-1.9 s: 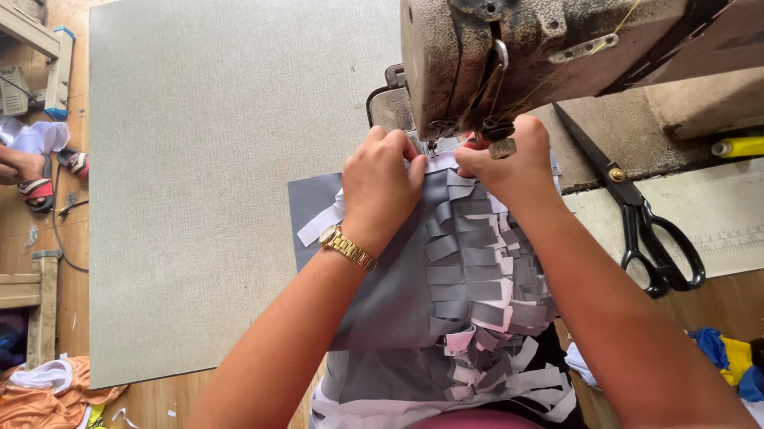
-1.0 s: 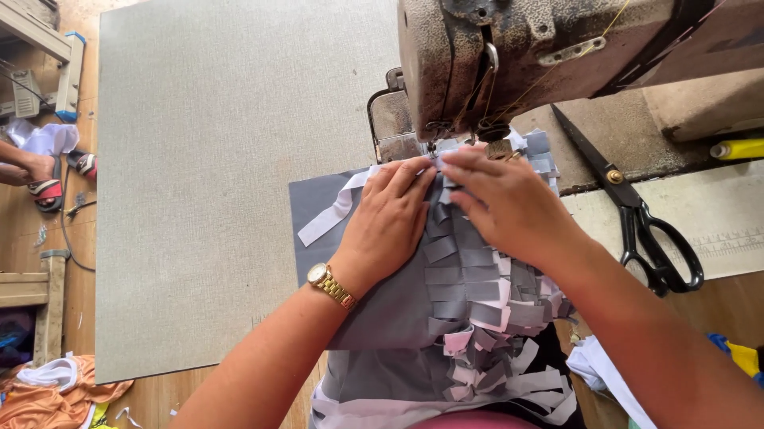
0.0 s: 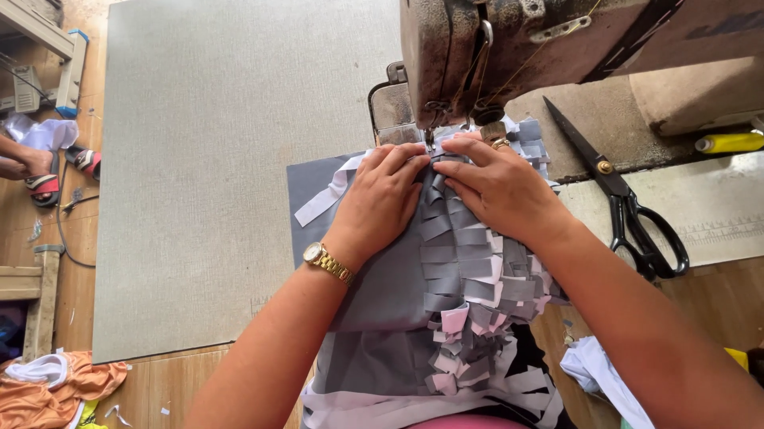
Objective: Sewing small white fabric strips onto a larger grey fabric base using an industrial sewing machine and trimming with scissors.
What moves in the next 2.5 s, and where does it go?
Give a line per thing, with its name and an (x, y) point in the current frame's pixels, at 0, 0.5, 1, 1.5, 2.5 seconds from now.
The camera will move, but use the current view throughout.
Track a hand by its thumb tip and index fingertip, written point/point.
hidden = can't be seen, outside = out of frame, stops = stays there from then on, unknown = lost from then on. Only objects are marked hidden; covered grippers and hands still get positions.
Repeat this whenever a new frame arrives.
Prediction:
left hand: (419, 187)/(430, 157) (417, 186)/(429, 160) (417, 183)/(429, 156) (416, 181)/(427, 155) (399, 174)/(424, 152)
right hand: (447, 176)/(434, 162) (448, 172)/(445, 169) (450, 167)/(449, 167) (451, 166)/(451, 168) (414, 222)/(414, 196)

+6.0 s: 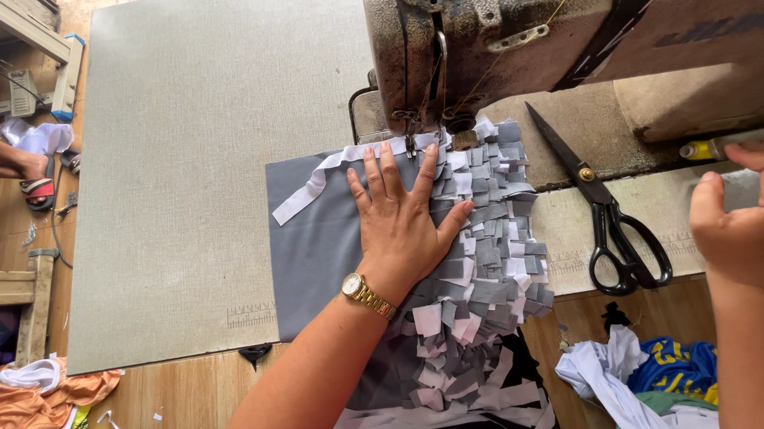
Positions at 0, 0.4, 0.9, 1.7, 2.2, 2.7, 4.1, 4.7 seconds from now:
black tailor scissors: (596, 192) (596, 192) (596, 192) (594, 192) (500, 299) (426, 225) (617, 218) (614, 184)
white fabric strip: (351, 154) (350, 154) (351, 155) (359, 149) (357, 142) (350, 148) (335, 163) (316, 174)
left hand: (469, 205)/(433, 146) (469, 205)/(434, 148) (468, 206)/(433, 149) (359, 153)/(347, 125) (347, 142)/(345, 141) (329, 152)/(340, 153) (324, 143)/(335, 139) (325, 232)/(317, 180)

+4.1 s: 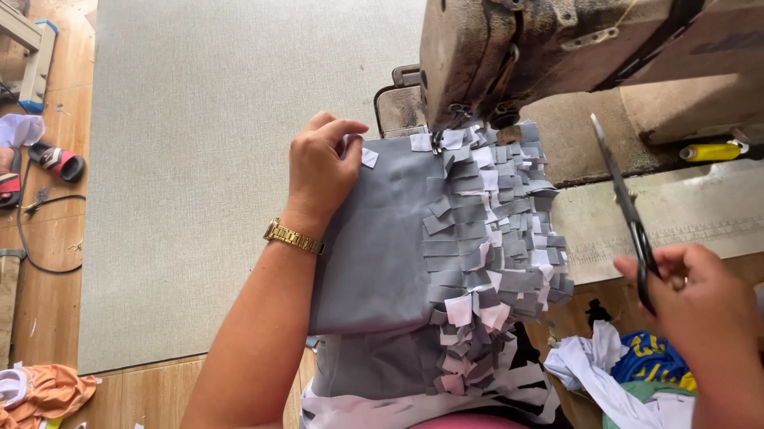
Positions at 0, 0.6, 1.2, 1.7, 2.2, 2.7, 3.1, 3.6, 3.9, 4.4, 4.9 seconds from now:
black tailor scissors: (629, 212) (626, 181) stops
white fabric strip: (365, 156) (351, 166) (332, 182) (311, 210) (399, 275) (387, 241) (402, 168) (397, 158) stops
left hand: (355, 136)/(367, 132) (356, 223)/(351, 172) (363, 238)/(344, 191) (374, 226)/(380, 196) (391, 271)/(407, 259) (383, 243)/(399, 231) (397, 172)/(406, 157) (419, 190)/(431, 174) (425, 201)/(438, 178) stops
right hand: (617, 263)/(643, 268) (517, 291)/(514, 206) (435, 226)/(462, 171) (446, 256)/(457, 187) (412, 279)/(407, 265) (407, 241)/(406, 241) (455, 157)/(455, 149) (453, 156)/(459, 151) (465, 152)/(468, 152) (464, 149)/(461, 161) (464, 149)/(464, 150)

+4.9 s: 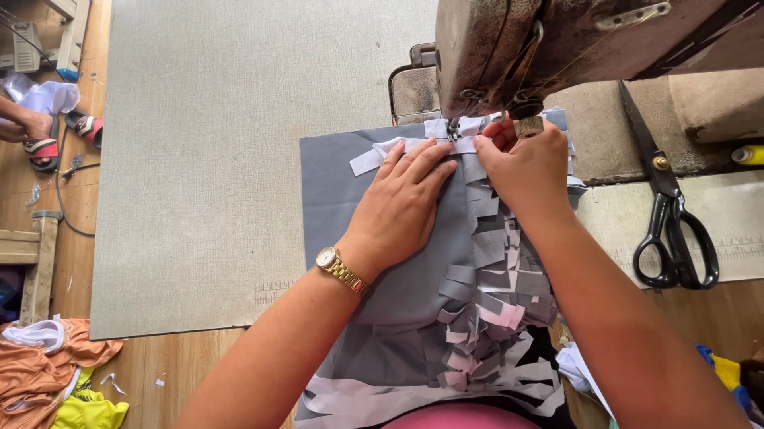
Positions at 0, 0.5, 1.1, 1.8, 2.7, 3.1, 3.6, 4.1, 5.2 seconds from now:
white fabric strip: (412, 144) (411, 145) (410, 145) (412, 144) (411, 139) (412, 137) (409, 127) (413, 131) (398, 130)
left hand: (435, 193)/(456, 165) (435, 195)/(457, 166) (439, 198)/(457, 164) (437, 195)/(451, 156) (432, 196)/(448, 152) (433, 194)/(448, 149) (429, 190)/(446, 143) (429, 188)/(440, 146) (387, 143)/(386, 116)
right hand: (485, 137)/(486, 139) (482, 169)/(470, 147) (472, 187)/(468, 174) (462, 199)/(467, 156) (465, 197)/(468, 161) (467, 192)/(470, 162) (477, 190)/(475, 163) (478, 186)/(490, 152) (651, 256)/(682, 223)

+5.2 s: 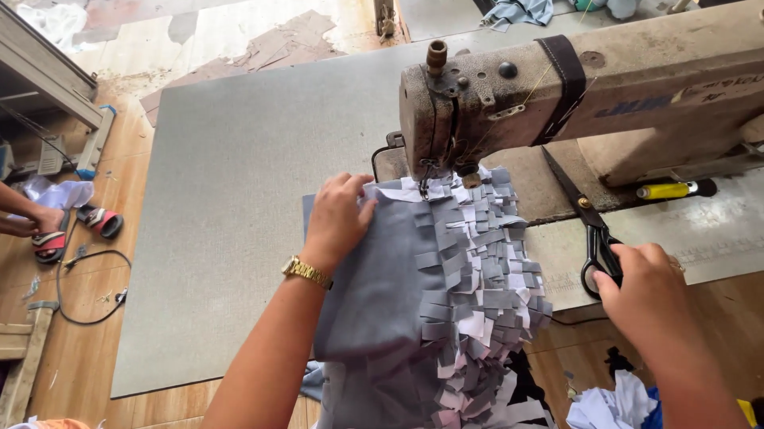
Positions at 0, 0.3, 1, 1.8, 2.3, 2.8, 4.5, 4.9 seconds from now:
black tailor scissors: (591, 217) (581, 233) (441, 273) (443, 258) (615, 250) (593, 216) stops
white fabric strip: (382, 191) (376, 193) (375, 192) (362, 215) (356, 194) (353, 193) (337, 187) (339, 189)
left hand: (374, 201)/(372, 181) (359, 198)/(367, 195) (346, 201)/(363, 207) (341, 204)/(359, 207) (338, 190)/(352, 187) (372, 237)/(351, 194) (352, 223)/(338, 184) (362, 234)/(351, 201)
right hand: (598, 275)/(615, 246) (602, 279)/(595, 281) (481, 297)/(468, 327) (465, 283)/(468, 313) (613, 298)/(629, 298) (592, 269)/(613, 256) (706, 248)/(681, 231) (400, 284)/(401, 227)

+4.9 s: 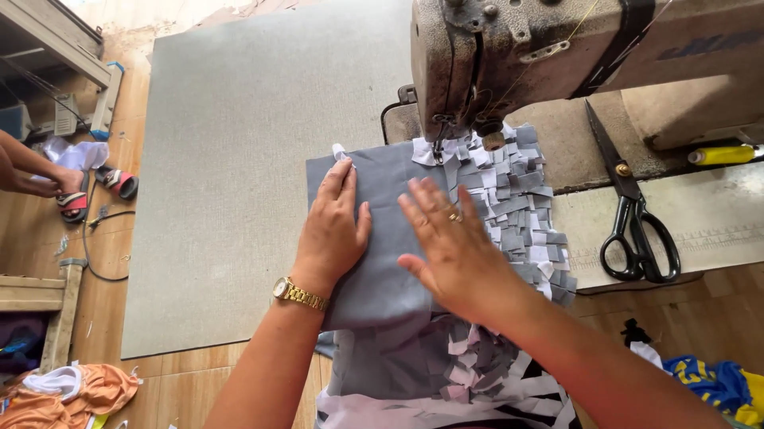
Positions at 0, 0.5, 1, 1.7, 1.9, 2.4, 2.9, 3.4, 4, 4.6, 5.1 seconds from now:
white fabric strip: (341, 154) (383, 206) (396, 260) (430, 177) (444, 177) (438, 175) (424, 172) (434, 167) (451, 172) (440, 167) (447, 171)
left hand: (366, 204)/(354, 167) (362, 210)/(364, 197) (382, 253)/(387, 244) (396, 184)/(399, 163) (398, 176)/(403, 160) (412, 180)/(412, 177) (398, 174)/(402, 159) (429, 175)/(427, 172) (444, 170)/(445, 173) (410, 189)/(431, 178) (418, 192)/(440, 174)
right hand: (405, 259)/(407, 197) (450, 253)/(434, 205) (394, 265)/(398, 271) (455, 176)/(460, 180) (462, 174)/(473, 170) (463, 169)/(467, 168) (458, 165)/(464, 168) (456, 178)/(456, 167) (468, 164)/(468, 163) (439, 179)/(474, 170) (465, 165)/(489, 154)

